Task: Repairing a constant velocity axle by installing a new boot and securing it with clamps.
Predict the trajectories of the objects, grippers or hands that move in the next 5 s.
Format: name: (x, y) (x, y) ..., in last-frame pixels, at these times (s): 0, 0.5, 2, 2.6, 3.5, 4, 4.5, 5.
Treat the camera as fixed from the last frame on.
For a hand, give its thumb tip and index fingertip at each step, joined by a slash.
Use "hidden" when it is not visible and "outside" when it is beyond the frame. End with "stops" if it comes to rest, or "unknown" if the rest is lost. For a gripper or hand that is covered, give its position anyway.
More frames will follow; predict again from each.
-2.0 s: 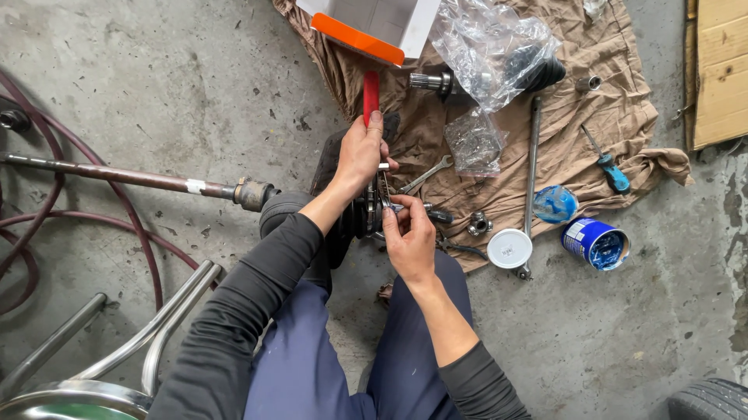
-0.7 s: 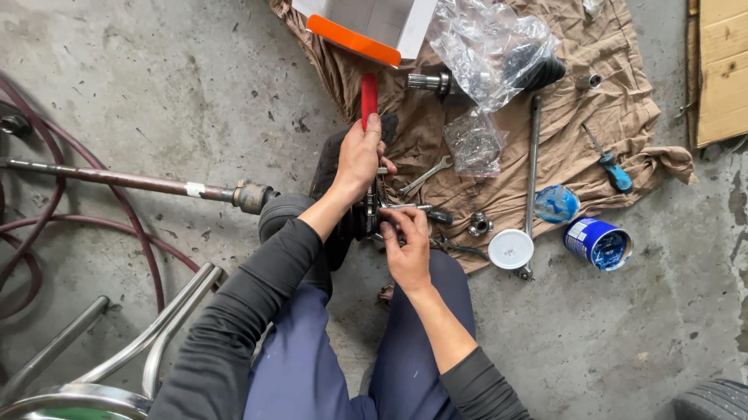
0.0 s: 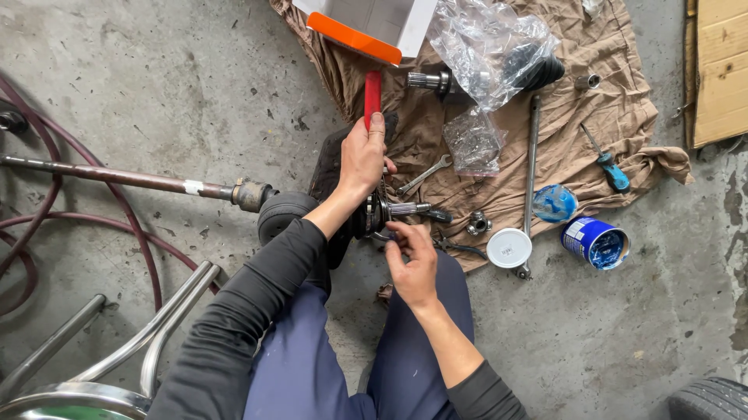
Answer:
red-handled band clamp tool: (374, 131) (376, 128) (374, 127) (372, 125) (376, 137) (380, 137) (375, 146) (375, 150)
left hand: (376, 112)/(387, 127) (379, 115)/(389, 130) (376, 116)/(388, 126) (374, 115)/(386, 126) (377, 113)/(383, 118) (380, 114)/(380, 133) (395, 177)/(381, 127) (385, 179)/(379, 136)
right hand: (387, 245)/(385, 227) (488, 127)/(478, 127) (400, 121)/(394, 135) (387, 112)/(393, 120) (386, 229)/(390, 211) (379, 227)/(389, 205) (378, 225)/(384, 207) (380, 228)/(393, 206)

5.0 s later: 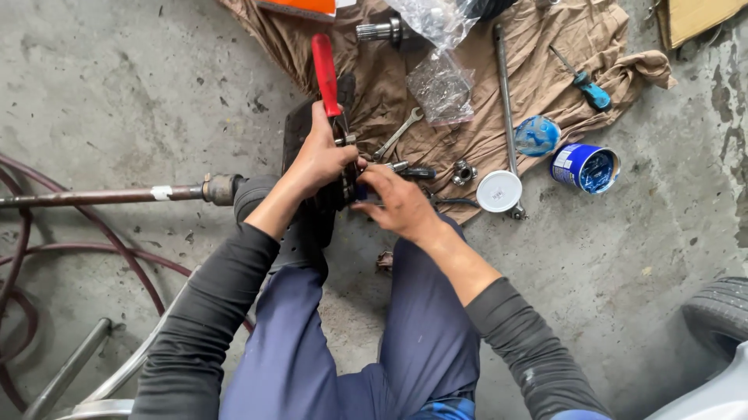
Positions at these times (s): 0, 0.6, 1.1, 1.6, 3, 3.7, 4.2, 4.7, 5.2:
black-handled screwdriver: (411, 173) (411, 173) (411, 173) (424, 188) (344, 226) (336, 229) stops
right hand: (358, 202)/(365, 177) (460, 246)/(461, 238) (447, 195)/(448, 187) (439, 204)/(439, 185) (345, 239)/(339, 233) (347, 231)/(329, 238) (351, 230)/(331, 238) (348, 223)/(331, 234) (344, 222)/(335, 239)

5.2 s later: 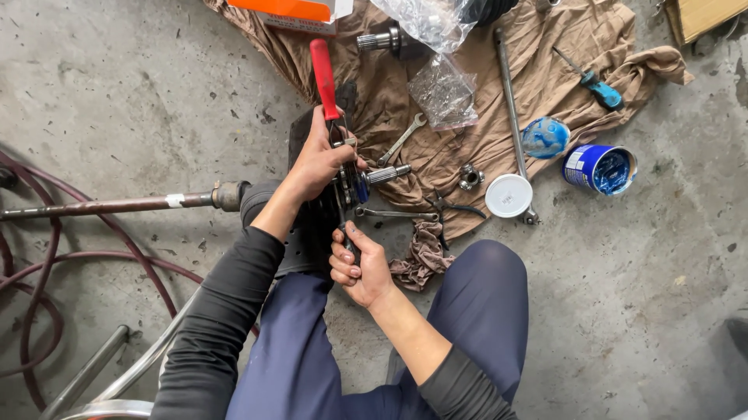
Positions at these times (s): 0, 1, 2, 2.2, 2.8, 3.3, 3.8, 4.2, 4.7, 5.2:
red-handled band clamp tool: (335, 126) (336, 125) (379, 81) (438, 92) stops
black-handled screwdriver: (345, 229) (344, 218) (461, 256) (532, 265) (537, 263) (525, 264) (509, 264) (491, 265) stops
CV axle with black boot: (226, 196) (226, 196) (226, 196) (226, 196) (226, 196) (226, 196) (235, 185) (237, 191) (235, 185) (234, 182)
left hand: (354, 150)/(341, 112) (351, 150)/(340, 108) (383, 109)/(379, 59) (436, 119)/(438, 82) (328, 268)/(317, 219) (320, 335)/(297, 280) (353, 218)/(335, 170) (356, 219)/(342, 171) (357, 215)/(347, 176) (355, 211)/(348, 178)
right hand: (352, 223)/(342, 240) (350, 211)/(344, 231) (465, 237)/(454, 250) (536, 249)/(516, 258) (524, 259)/(533, 250) (525, 211)/(529, 201) (421, 182)/(420, 174) (470, 190)/(471, 179) (453, 218)/(465, 208) (428, 186)/(432, 175)

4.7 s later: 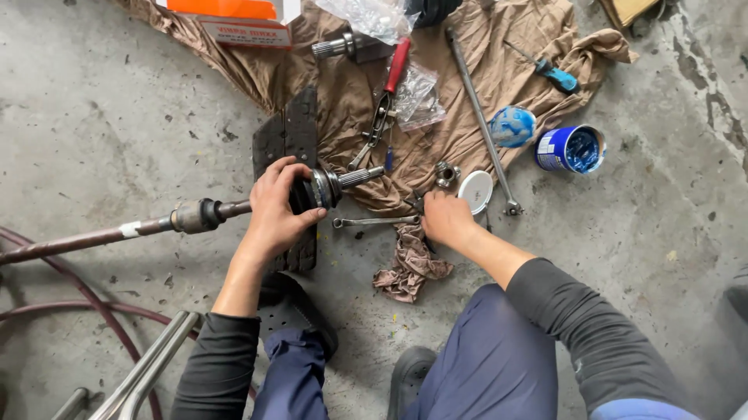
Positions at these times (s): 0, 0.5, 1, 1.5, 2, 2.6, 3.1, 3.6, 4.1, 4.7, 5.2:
black-handled cutting pliers: (420, 207) (420, 207) (420, 207) (420, 207) (420, 207) (420, 207) (420, 207) (420, 207) (420, 207) (420, 207) (441, 209)
CV axle with black boot: (193, 216) (192, 212) (192, 215) (194, 210) (197, 209) (200, 210) (200, 211) (196, 215) (199, 228) (211, 206) (212, 171)
left hand: (321, 217)/(306, 177) (319, 212)/(307, 177) (313, 209)/(303, 177) (311, 210)/(303, 184) (311, 207)/(305, 188) (312, 210)/(305, 188) (312, 214)/(302, 183) (314, 220)/(311, 190) (324, 224)/(320, 198) (334, 208)/(330, 174) (322, 204)/(324, 166)
right hand: (422, 220)/(431, 209) (388, 179)/(390, 170) (312, 184)/(309, 176) (313, 193)/(312, 187) (318, 191)/(323, 182) (318, 190)/(320, 184) (318, 189)/(321, 183) (320, 191)/(323, 183) (356, 197)/(363, 189) (441, 245)/(456, 210) (443, 228)/(427, 217)

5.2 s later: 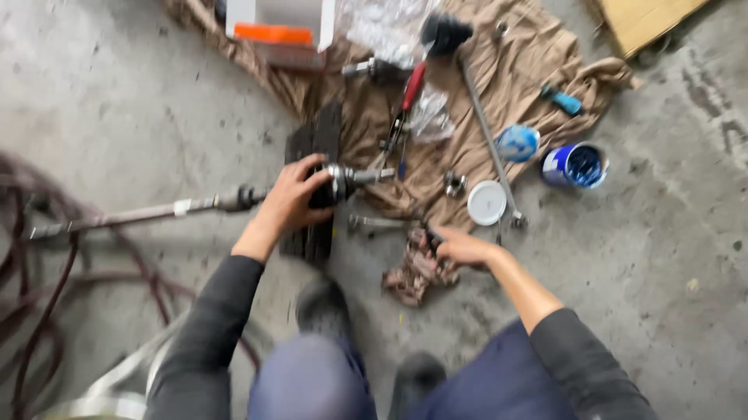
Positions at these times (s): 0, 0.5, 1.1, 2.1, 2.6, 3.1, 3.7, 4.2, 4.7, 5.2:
black-handled cutting pliers: (435, 237) (370, 189) (362, 181) (367, 197) (387, 238) (382, 229) (393, 225) (384, 218) (382, 210) (382, 206)
CV axle with black boot: (236, 199) (204, 211) (206, 218) (207, 223) (212, 224) (212, 231) stops
left hand: (323, 223)/(325, 188) (310, 209)/(308, 171) (313, 206)/(310, 172) (314, 220)/(310, 184) (315, 239)/(316, 206) (317, 240)/(317, 211) (316, 239)/(317, 210) (316, 242)/(315, 204) (316, 238)/(314, 200) (318, 234)/(314, 199)
right hand: (438, 256)/(423, 246) (369, 200)/(358, 165) (360, 186)/(350, 160) (359, 205)/(354, 179) (396, 234)/(373, 245) (385, 222)/(363, 238) (391, 224)/(372, 220) (375, 218)/(357, 206) (369, 212)/(356, 200) (370, 202)/(356, 194)

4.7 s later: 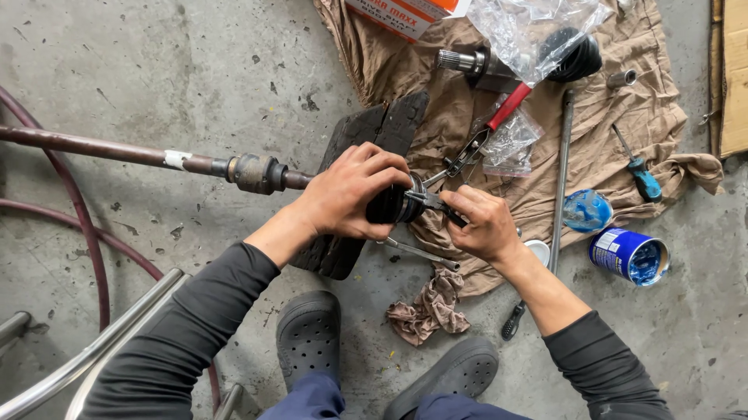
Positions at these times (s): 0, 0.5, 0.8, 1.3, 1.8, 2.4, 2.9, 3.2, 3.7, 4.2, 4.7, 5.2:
right hand: (448, 215)/(442, 197) (452, 204)/(446, 189) (455, 218)/(440, 192) (469, 224)/(440, 196) (463, 220)/(439, 192) (458, 214)/(444, 193) (456, 205)/(449, 187) (457, 209)/(446, 182) (458, 218)/(445, 190) (467, 222)/(442, 192) (470, 222)/(439, 192) (457, 207)/(446, 190)

